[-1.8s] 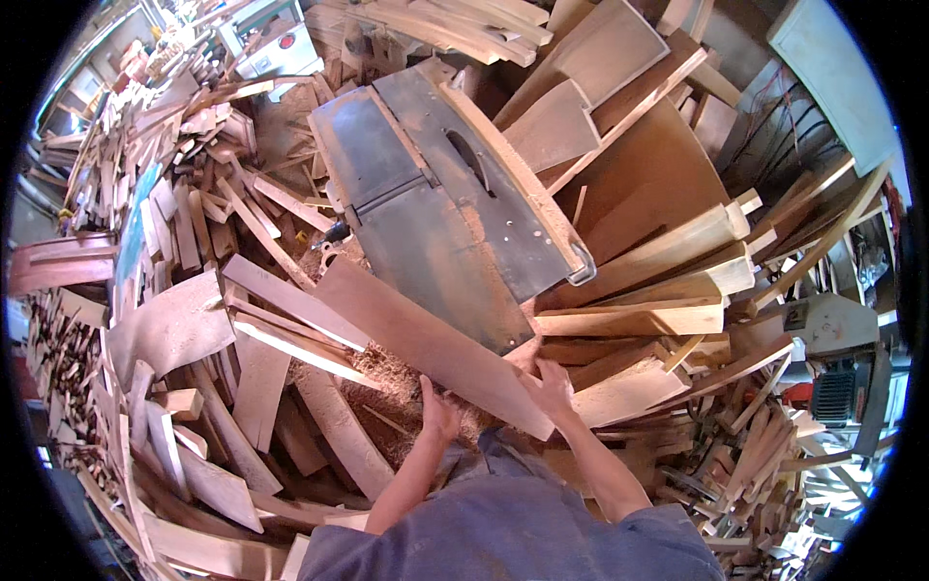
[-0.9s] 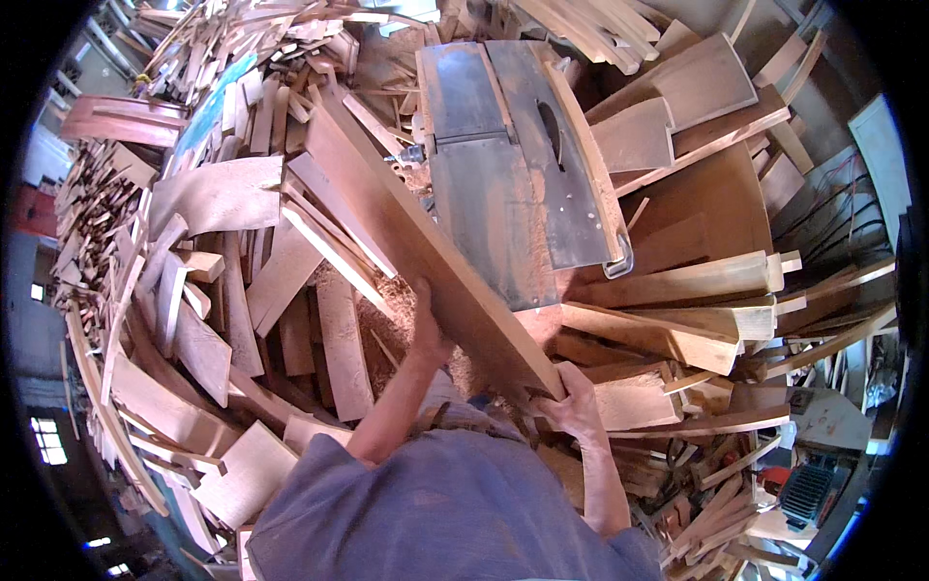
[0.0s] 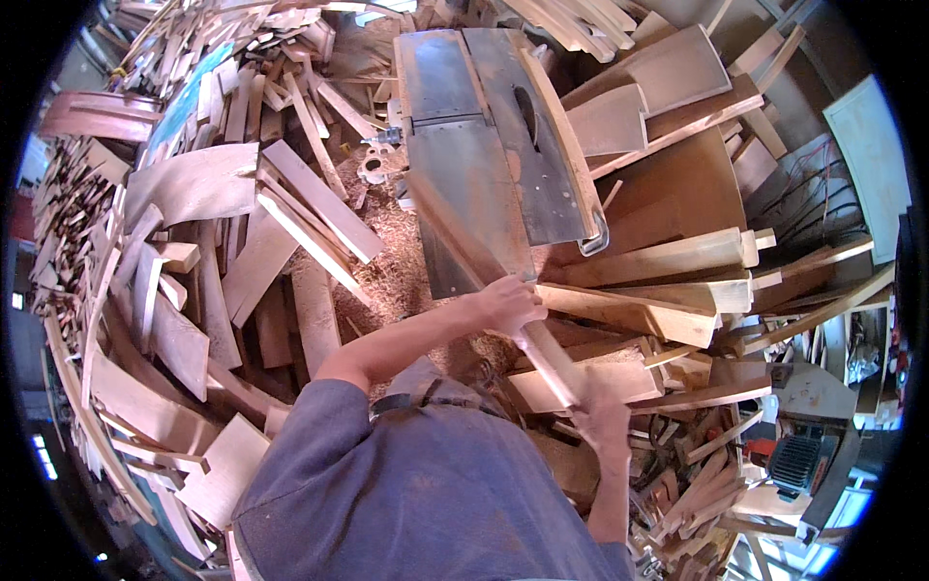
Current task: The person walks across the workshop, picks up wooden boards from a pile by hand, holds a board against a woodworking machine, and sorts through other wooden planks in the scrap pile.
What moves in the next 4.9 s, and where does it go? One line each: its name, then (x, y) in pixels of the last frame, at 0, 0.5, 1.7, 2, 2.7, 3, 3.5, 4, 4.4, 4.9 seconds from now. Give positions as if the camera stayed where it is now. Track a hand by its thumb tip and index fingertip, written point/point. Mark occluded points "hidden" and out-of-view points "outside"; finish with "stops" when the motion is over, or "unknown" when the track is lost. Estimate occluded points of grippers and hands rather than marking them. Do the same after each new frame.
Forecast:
reddish-brown flat board: (496, 298) (480, 250) (464, 206) (461, 199) (450, 159) (445, 128) (436, 90) (441, 73) (441, 65) (437, 51)
left hand: (524, 342)/(537, 311) (477, 291)/(484, 277) (369, 383)/(362, 384) (371, 406)/(364, 407) (368, 377)/(362, 381) (371, 390)/(367, 397) (378, 389)/(373, 393) (380, 376)/(377, 381) (382, 373)/(379, 379) (371, 365)/(368, 368)
right hand: (572, 409)/(594, 368) (503, 367)/(510, 328) (487, 303)/(493, 261) (484, 294)/(492, 252) (474, 243)/(479, 201) (466, 195)/(472, 158) (453, 133)/(458, 102) (453, 99)/(455, 72) (450, 85)/(453, 60) (449, 75)/(457, 62)

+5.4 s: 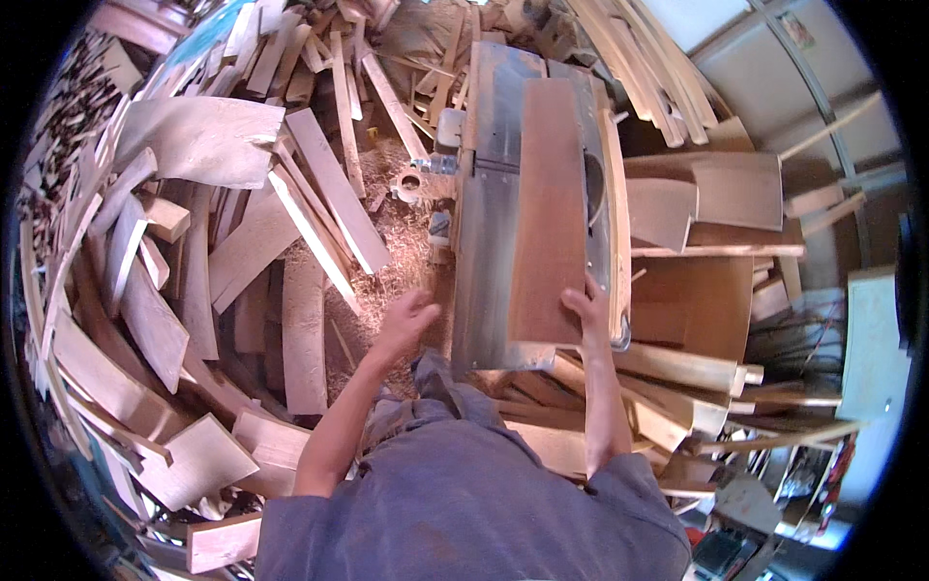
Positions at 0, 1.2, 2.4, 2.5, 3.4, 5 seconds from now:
reddish-brown flat board: (552, 211) (514, 280) (521, 226) (522, 221) (534, 143) (528, 112)
left hand: (438, 307)/(429, 292) (355, 408)/(345, 402) (360, 407)/(348, 407) (362, 407)/(350, 407) (367, 414)/(356, 407) (381, 351)/(373, 348)
right hand: (568, 287)/(568, 268) (501, 408)/(521, 379) (511, 327)/(532, 289) (512, 319)/(532, 280) (525, 197)/(543, 164) (543, 143)/(558, 117)

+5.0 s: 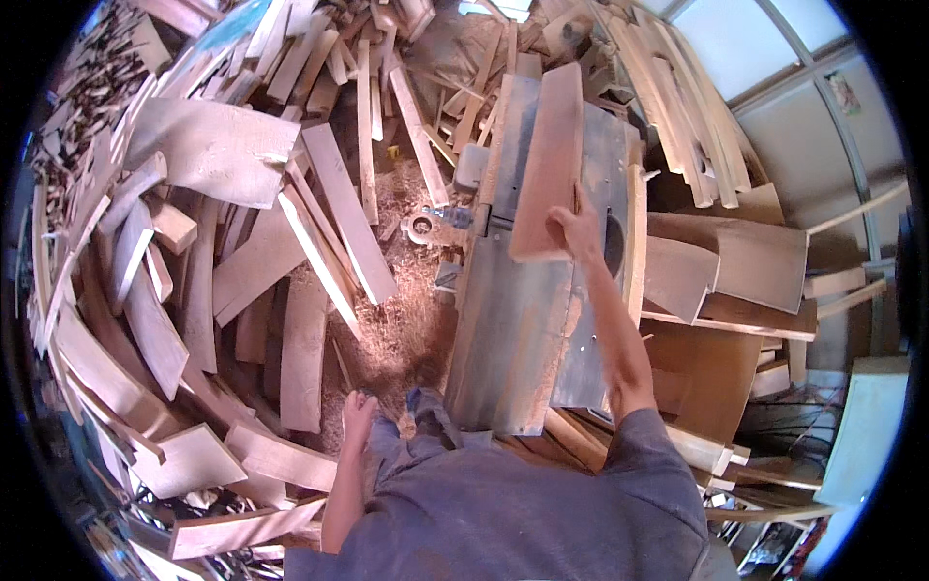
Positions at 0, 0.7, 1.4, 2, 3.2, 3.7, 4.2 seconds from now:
reddish-brown flat board: (552, 160) (427, 377) (379, 452) (431, 536) (489, 506) (489, 506) hidden
left hand: (374, 397)/(367, 390) (382, 328)/(404, 326) (391, 412)/(398, 419) (421, 488)/(409, 482) (376, 470)/(368, 466) (317, 418)/(315, 406) (328, 436)/(324, 431)
right hand: (560, 209)/(581, 179) (498, 500)/(489, 463) (417, 557)/(414, 548) outside (436, 539)/(432, 536) (418, 510)/(413, 511) (462, 469)/(465, 472)

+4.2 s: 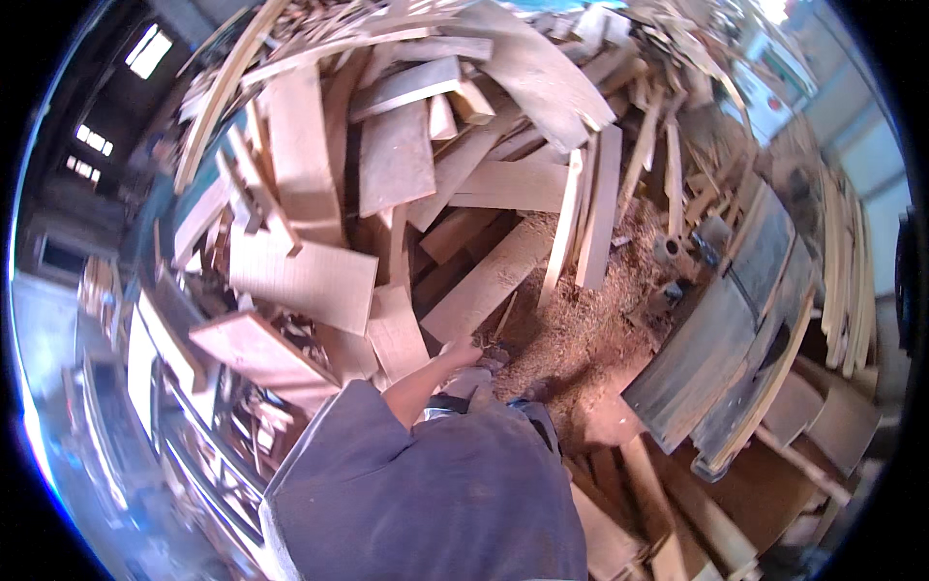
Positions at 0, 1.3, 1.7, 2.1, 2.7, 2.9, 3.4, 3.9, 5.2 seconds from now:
long narrow pale wooden stick: (261, 186) (261, 186) (261, 186) (261, 186) (262, 182) (264, 184) (278, 217) (314, 251) (356, 271)
left hand: (486, 350)/(479, 345) (409, 371)/(402, 375) (347, 287)/(333, 293) (328, 250)/(315, 259) (319, 231)/(299, 237) (316, 234)/(302, 240) (356, 276)/(362, 270) (376, 311)/(412, 299) (341, 270)/(362, 256)
right hand: (554, 461)/(550, 467) (542, 367)/(547, 360) (529, 358)/(536, 349) (526, 358)/(535, 349) (540, 388)/(549, 379) (545, 393)/(554, 384) (532, 370)/(537, 364) (451, 309)/(451, 312) (485, 342)/(492, 310)

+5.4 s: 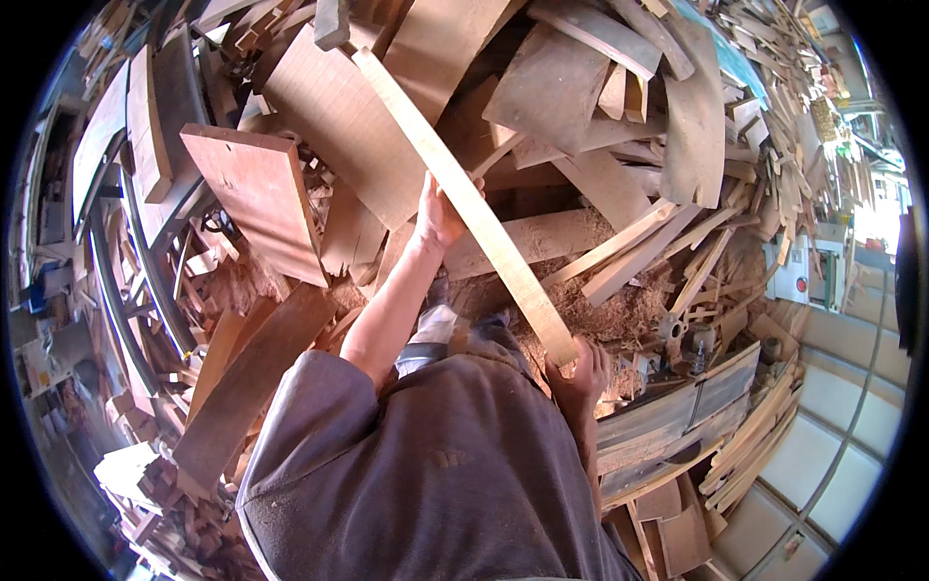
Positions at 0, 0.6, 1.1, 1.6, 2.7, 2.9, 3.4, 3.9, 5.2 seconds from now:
long narrow pale wooden stick: (467, 200) (595, 183) (671, 328) (646, 333) (688, 280) stops
wide pale rectangular board: (345, 123) (345, 123) (345, 123) (345, 123) (345, 123) (345, 123) (345, 123) (345, 123) (364, 131)
left hand: (430, 167)/(468, 169) (554, 211)/(578, 228) (533, 290)/(528, 282) (426, 263)/(419, 261) (415, 289)/(407, 287) (411, 281)/(403, 281) (445, 265)/(432, 257) (456, 204)/(437, 182) (388, 195)/(385, 201)
right hand: (555, 355)/(580, 334) (542, 350)/(573, 337) (575, 391)/(579, 393) (584, 363)/(579, 367) (541, 367)/(545, 364) (540, 368)/(544, 365) (537, 367)/(539, 367) (568, 343)/(572, 338) (580, 372)/(584, 366)

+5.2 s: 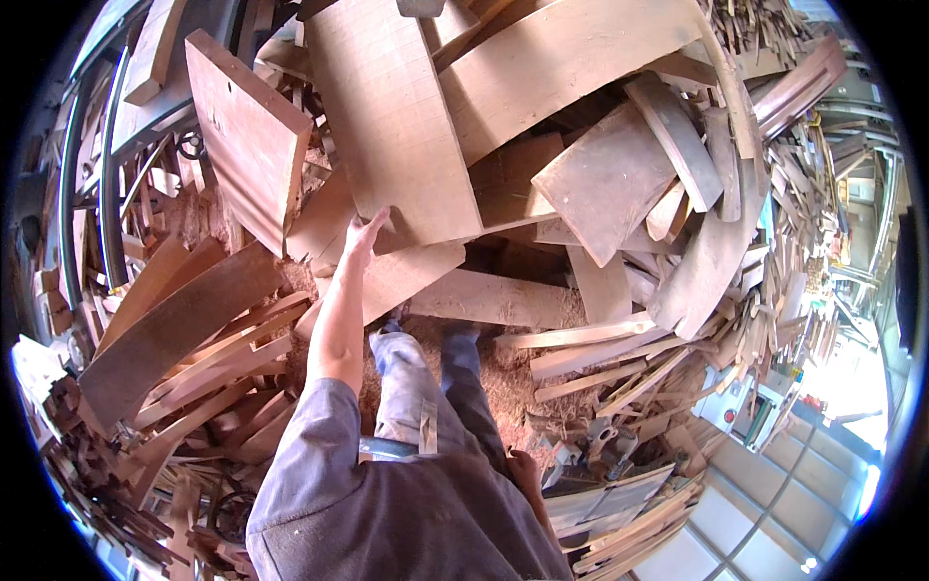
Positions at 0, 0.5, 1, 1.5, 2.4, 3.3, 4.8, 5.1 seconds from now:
wide pale rectangular board: (392, 123) (432, 172) (406, 259) (431, 285) (642, 297) (650, 200) stops
long wide pale plank: (559, 61) (559, 61) (559, 61) (559, 61) (559, 61) (559, 61) (465, 152) (473, 173)
left hand: (385, 207)/(378, 209) (429, 255)/(425, 253) (415, 330)/(413, 326) (407, 321)/(422, 319) (601, 268)/(586, 253) (330, 297)/(330, 302) (268, 326)/(279, 321) (285, 382)/(304, 369)
right hand: (508, 455)/(513, 448) (513, 375)/(508, 367) (508, 304)/(499, 283) (528, 357)/(531, 320) (637, 448)/(648, 421) (515, 409)/(512, 403) (427, 366)/(432, 355) (377, 405)/(383, 366)

